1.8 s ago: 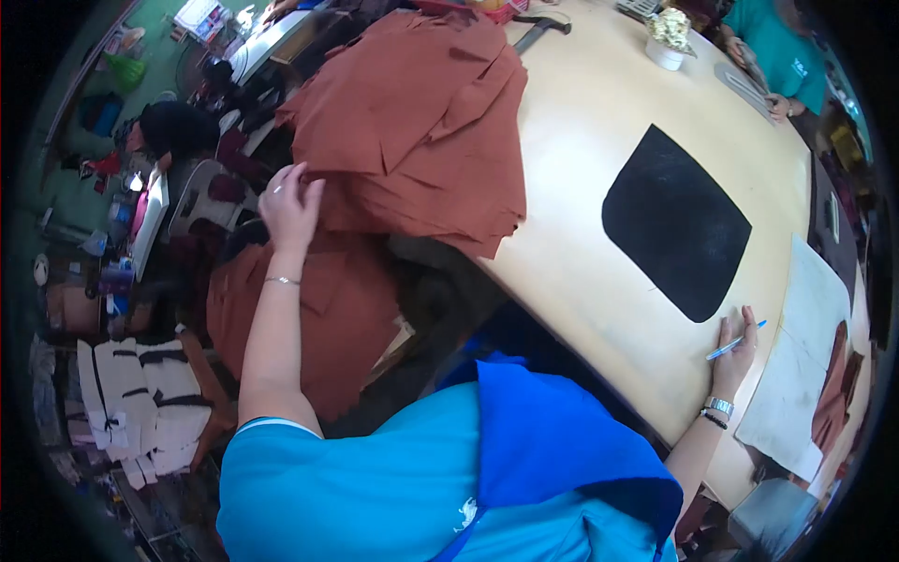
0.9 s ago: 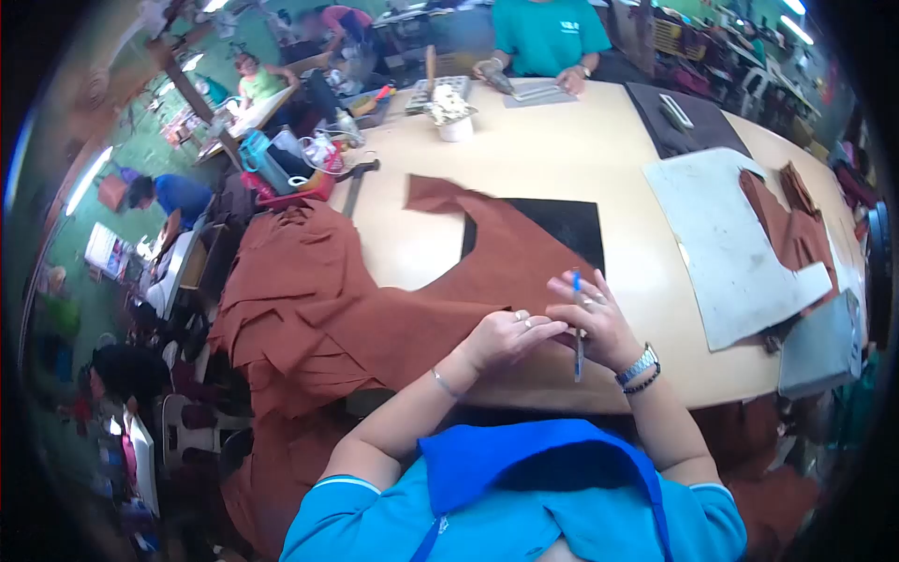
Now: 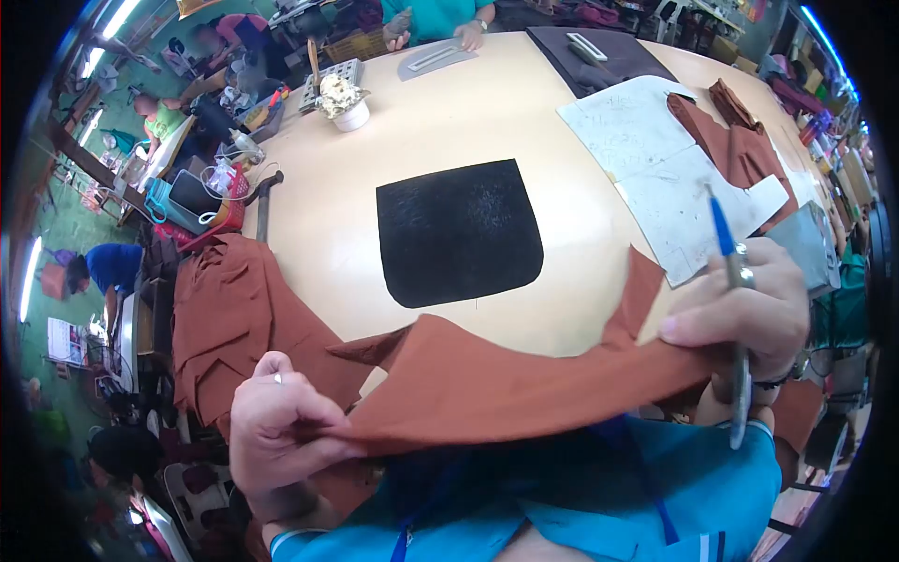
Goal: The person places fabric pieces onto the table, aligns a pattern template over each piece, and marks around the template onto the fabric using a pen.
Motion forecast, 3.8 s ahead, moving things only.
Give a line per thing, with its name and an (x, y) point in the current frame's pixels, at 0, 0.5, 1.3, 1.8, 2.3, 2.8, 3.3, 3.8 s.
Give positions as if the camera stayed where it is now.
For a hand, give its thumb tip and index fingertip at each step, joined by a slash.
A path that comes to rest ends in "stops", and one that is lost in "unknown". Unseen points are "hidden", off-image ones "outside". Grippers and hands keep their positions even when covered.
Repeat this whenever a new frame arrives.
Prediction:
blue ballpoint pen: (735, 309) (580, 35) (605, 262) (656, 308) (735, 246) (741, 218) (747, 163) (639, 238)
pale gray pattern template: (660, 176) (660, 176) (660, 176) (660, 176) (660, 173) (721, 87) (546, 196) (502, 267)
rust-brown fabric piece: (499, 393) (473, 138) (473, 213) (491, 272) (489, 270) (525, 130) stops
left hand: (361, 447)/(342, 431) (331, 93)/(325, 102) (396, 292)/(396, 289) (408, 364)/(409, 361) (424, 373)/(410, 367) (414, 352)/(402, 346) (406, 232)/(412, 221) (386, 282)/(369, 264)
right hand: (681, 352)/(681, 333) (559, 23)/(562, 17) (599, 258)/(590, 247) (639, 297)/(647, 280) (727, 224)/(728, 230) (788, 84)/(782, 77) (684, 114)/(657, 104) (611, 233)/(622, 213)

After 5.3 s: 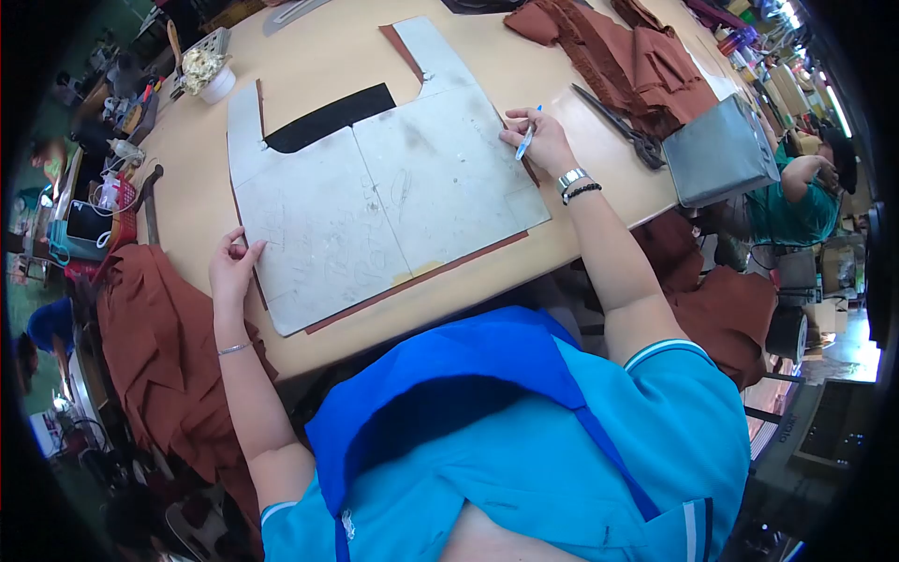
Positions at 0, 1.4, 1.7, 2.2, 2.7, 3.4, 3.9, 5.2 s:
blue ballpoint pen: (528, 133) (462, 109) (411, 104) (383, 117) (374, 101) (291, 127) (295, 120) (472, 66)
pale gray pattern template: (377, 197) (374, 193) (374, 196) (370, 192) (360, 191) (350, 197) (347, 192) (362, 196)
left hand: (260, 243)/(243, 231) (337, 158)/(329, 133) (338, 162)/(331, 137) (328, 175)/(313, 159) (320, 183)/(285, 158) stops
right hand: (501, 135)/(507, 120) (434, 95)/(427, 94) (379, 114)/(379, 109) (357, 125)/(362, 124) (344, 107)/(344, 104) (271, 146)/(275, 142) (274, 138)/(278, 136) (442, 67)/(440, 68)

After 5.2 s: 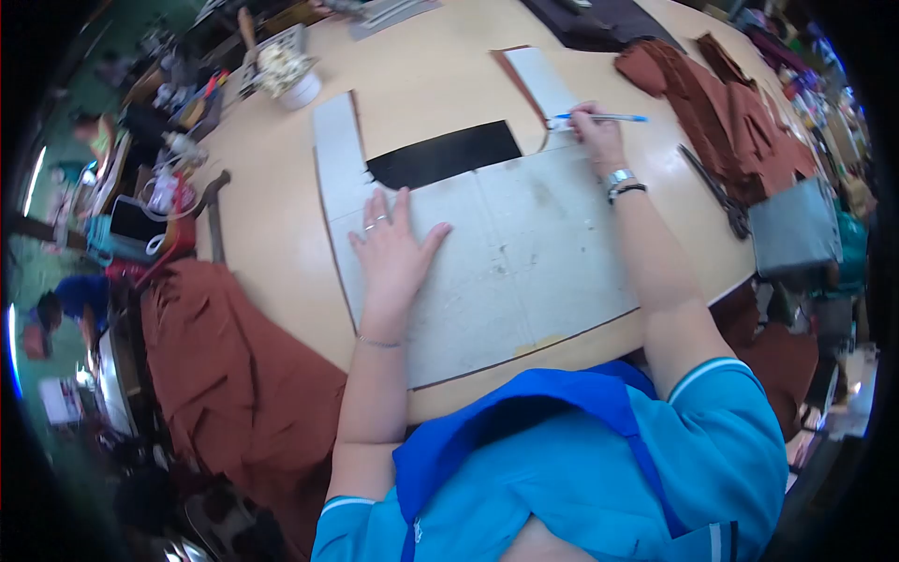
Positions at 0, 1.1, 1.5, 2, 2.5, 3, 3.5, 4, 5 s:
blue ballpoint pen: (600, 118) (399, 150) (400, 151) (629, 228) (663, 221) (657, 199) (750, 252) (694, 205) (628, 210)
pale gray pattern template: (492, 253) (495, 268) (495, 269) (503, 256) (498, 254) (492, 247) (561, 176) (704, 112) (699, 112)
rust-brown fabric piece: (517, 81) (517, 81) (517, 81) (517, 81) (517, 81) (517, 81) (517, 81) (496, 237) (347, 535)
left hand: (445, 229)/(398, 193) (447, 228)/(389, 193) (447, 228)/(392, 197) (448, 231)/(400, 206) (406, 269)/(348, 245) (407, 269)/(351, 244) (363, 269)/(334, 248) (372, 279)/(357, 274) outside
right hand: (569, 113)/(566, 114) (374, 173)/(381, 170) (376, 172)/(382, 170) (609, 213)/(611, 203) (632, 212)/(638, 190) (629, 196)/(636, 174) (729, 208)/(727, 177) (690, 188)/(714, 169) (607, 207)/(613, 180)

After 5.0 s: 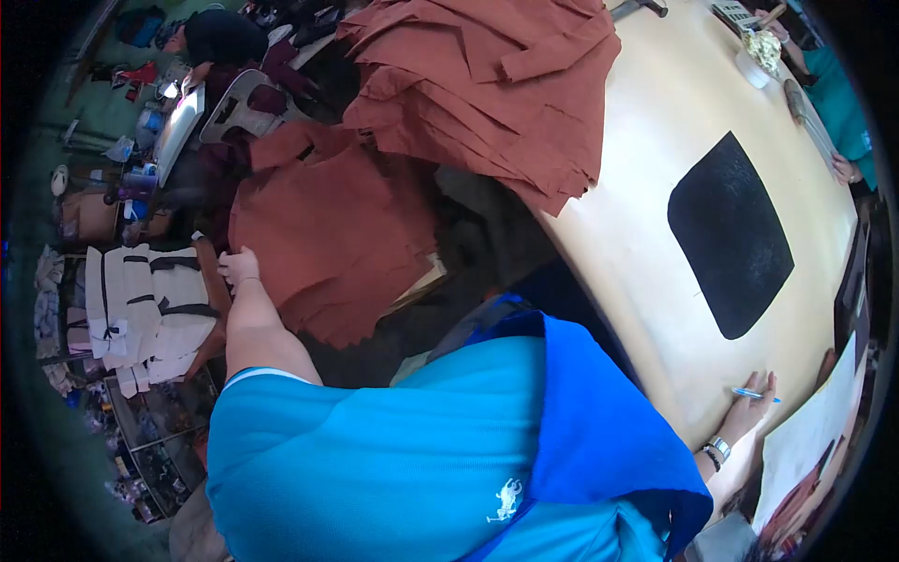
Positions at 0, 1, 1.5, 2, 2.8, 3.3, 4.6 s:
blue ballpoint pen: (756, 395) (754, 396) (752, 395) (728, 407) hidden hidden (717, 434)
rust-brown fabric piece: (330, 232) (359, 218) stops
rust-brown fabric piece: (485, 70) (492, 29) (661, 176) (688, 265) (746, 376) (752, 346) (733, 283)
left hand: (239, 247)/(226, 257) (503, 69)/(502, 43) (755, 267)/(755, 260) (699, 348)/(702, 344) (744, 326)/(758, 333) (756, 161)/(739, 153) (652, 253)/(657, 250)
right hand: (757, 376)/(772, 374) (758, 379)/(770, 377) (756, 379)/(771, 379) (717, 383)/(749, 376) unknown

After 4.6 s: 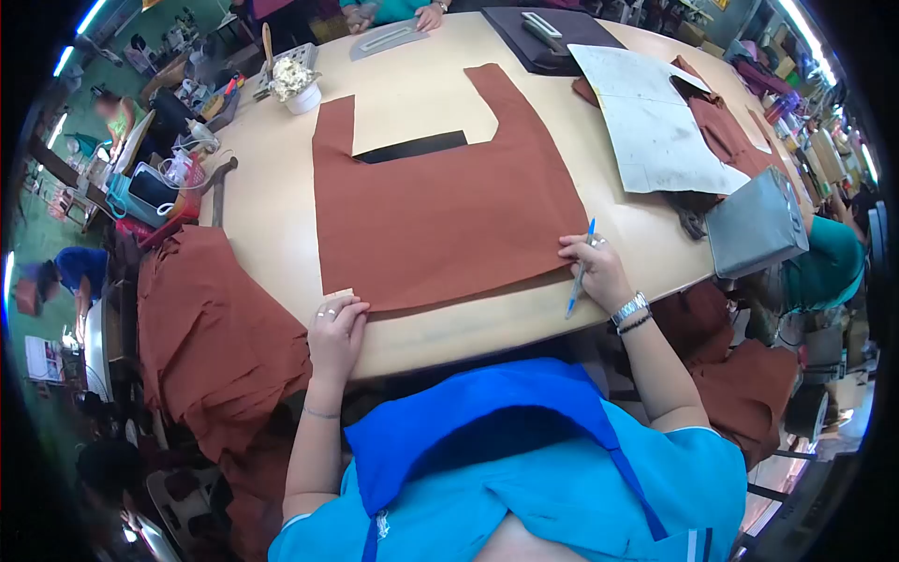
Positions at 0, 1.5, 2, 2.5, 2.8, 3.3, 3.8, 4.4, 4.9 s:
blue ballpoint pen: (580, 268) hidden (622, 247) (614, 237) (615, 235) stops
pale gray pattern template: (650, 124) (444, 31) (462, 240) (460, 237) (459, 237) (456, 232) (456, 229) (456, 231) (447, 233)
rust-brown fabric piece: (442, 218) (490, 103) stops
left hand: (364, 314)/(363, 308) (340, 212)/(388, 198) (347, 272)/(326, 251) (348, 274)/(322, 255) (347, 272)/(322, 253) (346, 268)/(321, 249) stops
right hand: (576, 263)/(567, 254) (620, 2)/outside (586, 240)/(586, 218) (587, 232)/(596, 212) (589, 228)/(597, 209) stops

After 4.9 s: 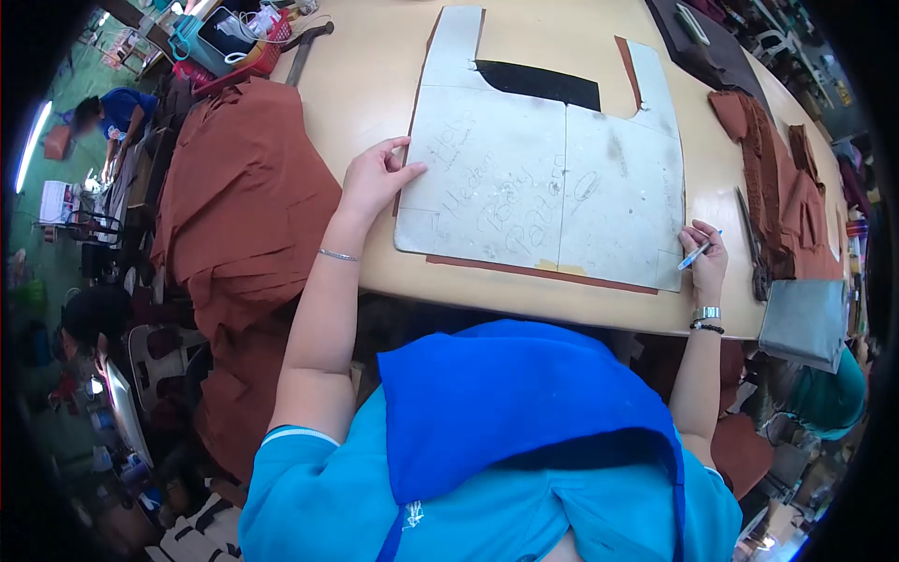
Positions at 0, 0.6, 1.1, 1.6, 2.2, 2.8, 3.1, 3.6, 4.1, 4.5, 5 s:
blue ballpoint pen: (700, 250) (706, 255) (707, 209) (605, 114) (611, 107) (517, 65) (515, 67) (526, 63) (679, 123) (678, 122) (695, 125)
left hand: (423, 169)/(406, 143) (483, 140)/(473, 112) (545, 134)/(546, 100) (546, 134)/(545, 98) (519, 137)/(506, 105) (522, 137)/(500, 93) stops
right hand: (682, 233)/(691, 221) (704, 225)/(696, 221) (691, 182)/(688, 174) (578, 109)/(581, 111) (582, 99)/(582, 97) (486, 69)/(491, 70) (486, 71)/(487, 71) (496, 64)/(497, 62) (656, 110)/(655, 113) (651, 113)/(652, 117) (674, 106)/(670, 107)

